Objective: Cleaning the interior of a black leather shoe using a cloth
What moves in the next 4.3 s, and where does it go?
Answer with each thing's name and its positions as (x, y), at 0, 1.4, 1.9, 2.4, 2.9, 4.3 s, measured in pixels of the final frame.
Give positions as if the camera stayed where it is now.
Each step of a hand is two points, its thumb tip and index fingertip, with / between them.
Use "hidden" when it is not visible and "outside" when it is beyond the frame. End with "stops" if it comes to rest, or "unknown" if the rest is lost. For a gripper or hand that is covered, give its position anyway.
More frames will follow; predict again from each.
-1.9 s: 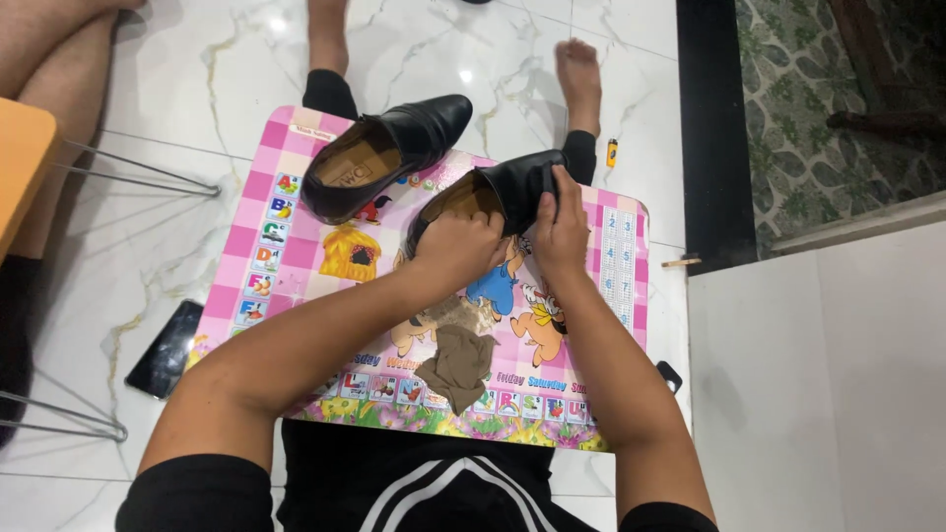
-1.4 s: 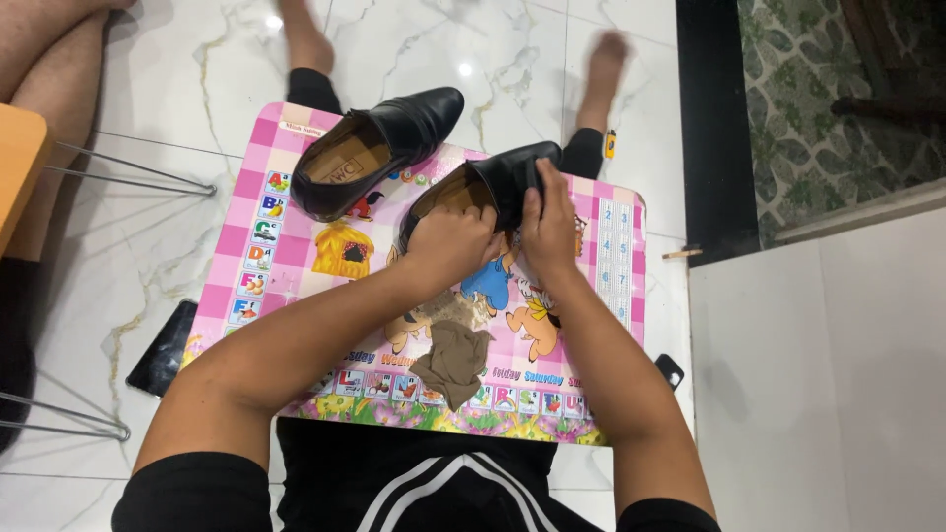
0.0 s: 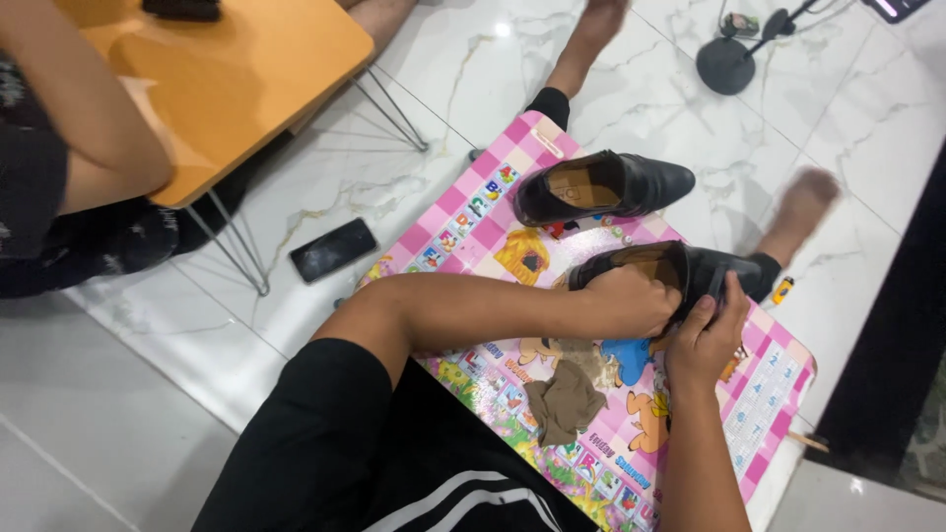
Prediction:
small black shoe brush: (718, 287) (715, 293) (720, 296) (736, 297) (741, 299) (719, 295)
right hand: (705, 304)/(725, 277) (701, 304)/(724, 281) (708, 308)/(726, 282) (724, 315)/(736, 286) (731, 313)/(743, 286) (699, 311)/(723, 284)

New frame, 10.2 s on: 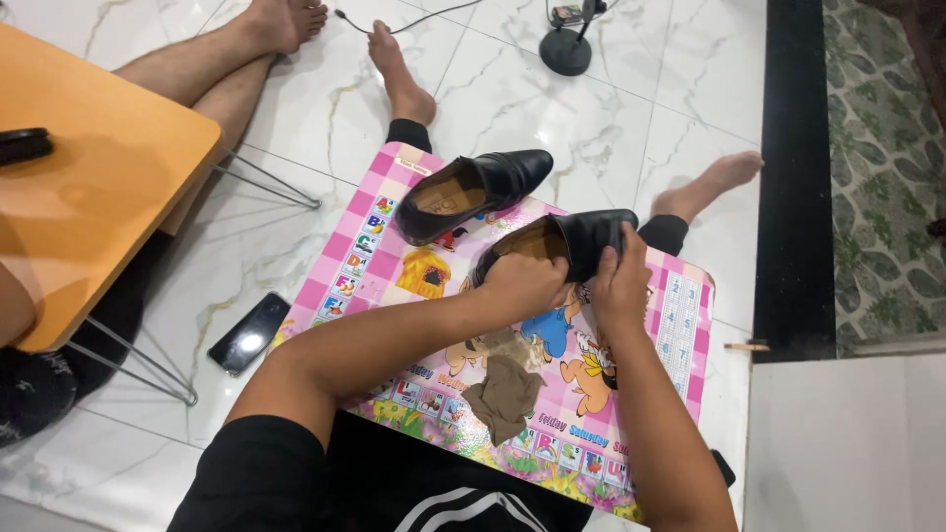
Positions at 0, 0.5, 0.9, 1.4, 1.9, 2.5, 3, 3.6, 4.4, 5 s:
small black shoe brush: (618, 236) (599, 240) (595, 243) (589, 244) (594, 243) (606, 239) (606, 241) (602, 246) (600, 254) (609, 255)
right hand: (603, 255)/(615, 228) (591, 257)/(603, 226) (586, 258)/(597, 227) (582, 262)/(594, 229) (584, 258)/(600, 227) (592, 256)/(609, 226) (597, 257)/(611, 233) (586, 257)/(610, 233) (584, 258)/(611, 236) (608, 253)/(611, 239)

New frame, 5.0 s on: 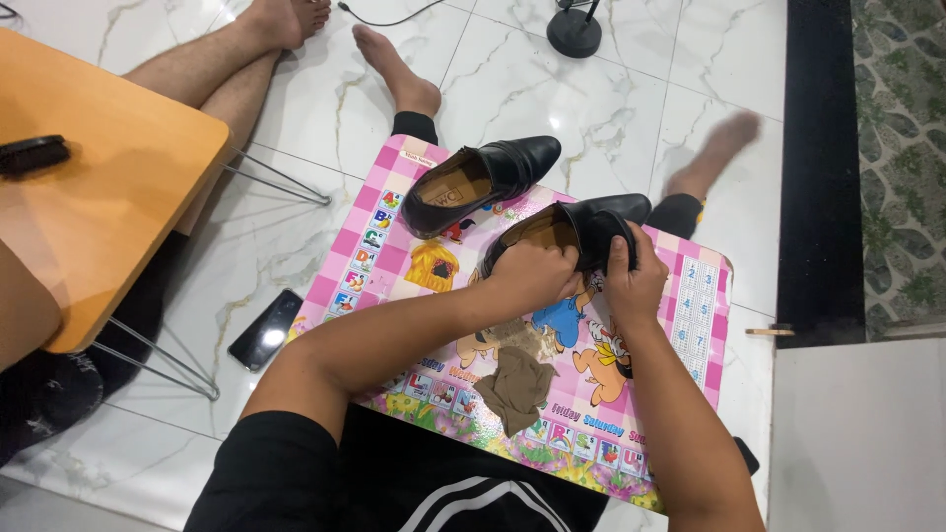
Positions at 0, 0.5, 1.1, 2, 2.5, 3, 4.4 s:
right hand: (615, 236)/(618, 222) (624, 238)/(617, 225) (618, 238)/(613, 225) (602, 259)/(626, 223) (605, 247)/(622, 218) (607, 245)/(621, 216) (624, 240)/(616, 219)

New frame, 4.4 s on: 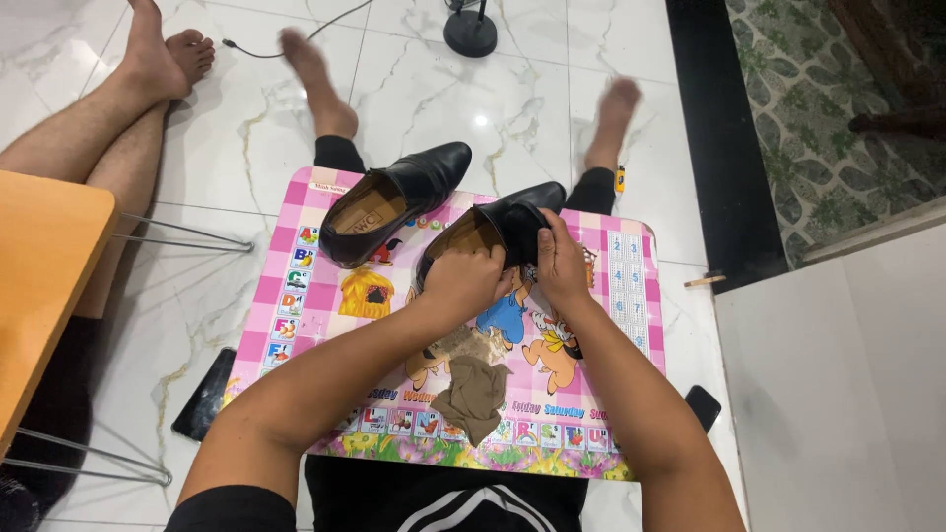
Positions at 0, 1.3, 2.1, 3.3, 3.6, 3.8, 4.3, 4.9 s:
right hand: (544, 230)/(535, 209) (530, 233)/(539, 209) (540, 229)/(538, 209) (530, 233)/(532, 204) (527, 233)/(530, 201) stops

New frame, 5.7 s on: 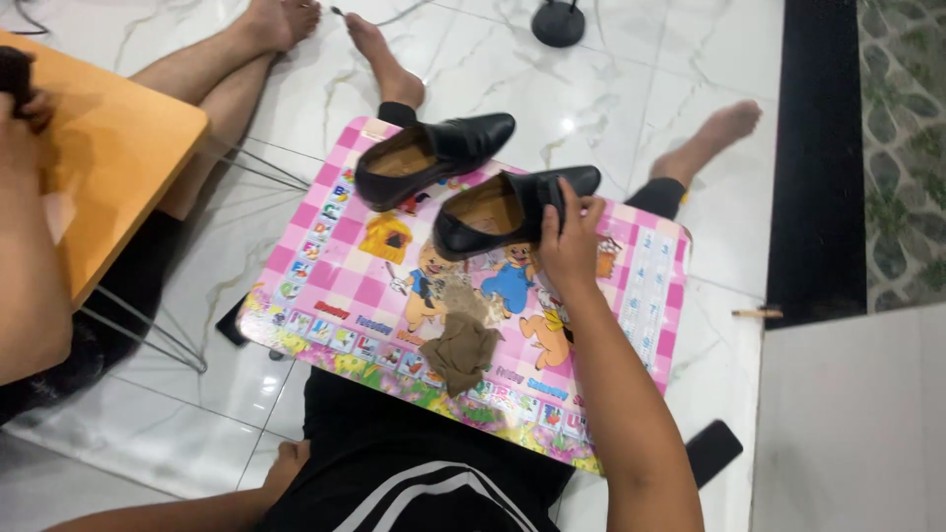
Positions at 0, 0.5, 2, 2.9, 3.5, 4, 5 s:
left hand: (309, 444)/(304, 456) (317, 461)/(323, 458) (325, 436)/(312, 460) (336, 418)/(334, 414) (336, 434)/(342, 430) (305, 466)/(325, 435) (348, 442)/(330, 441)

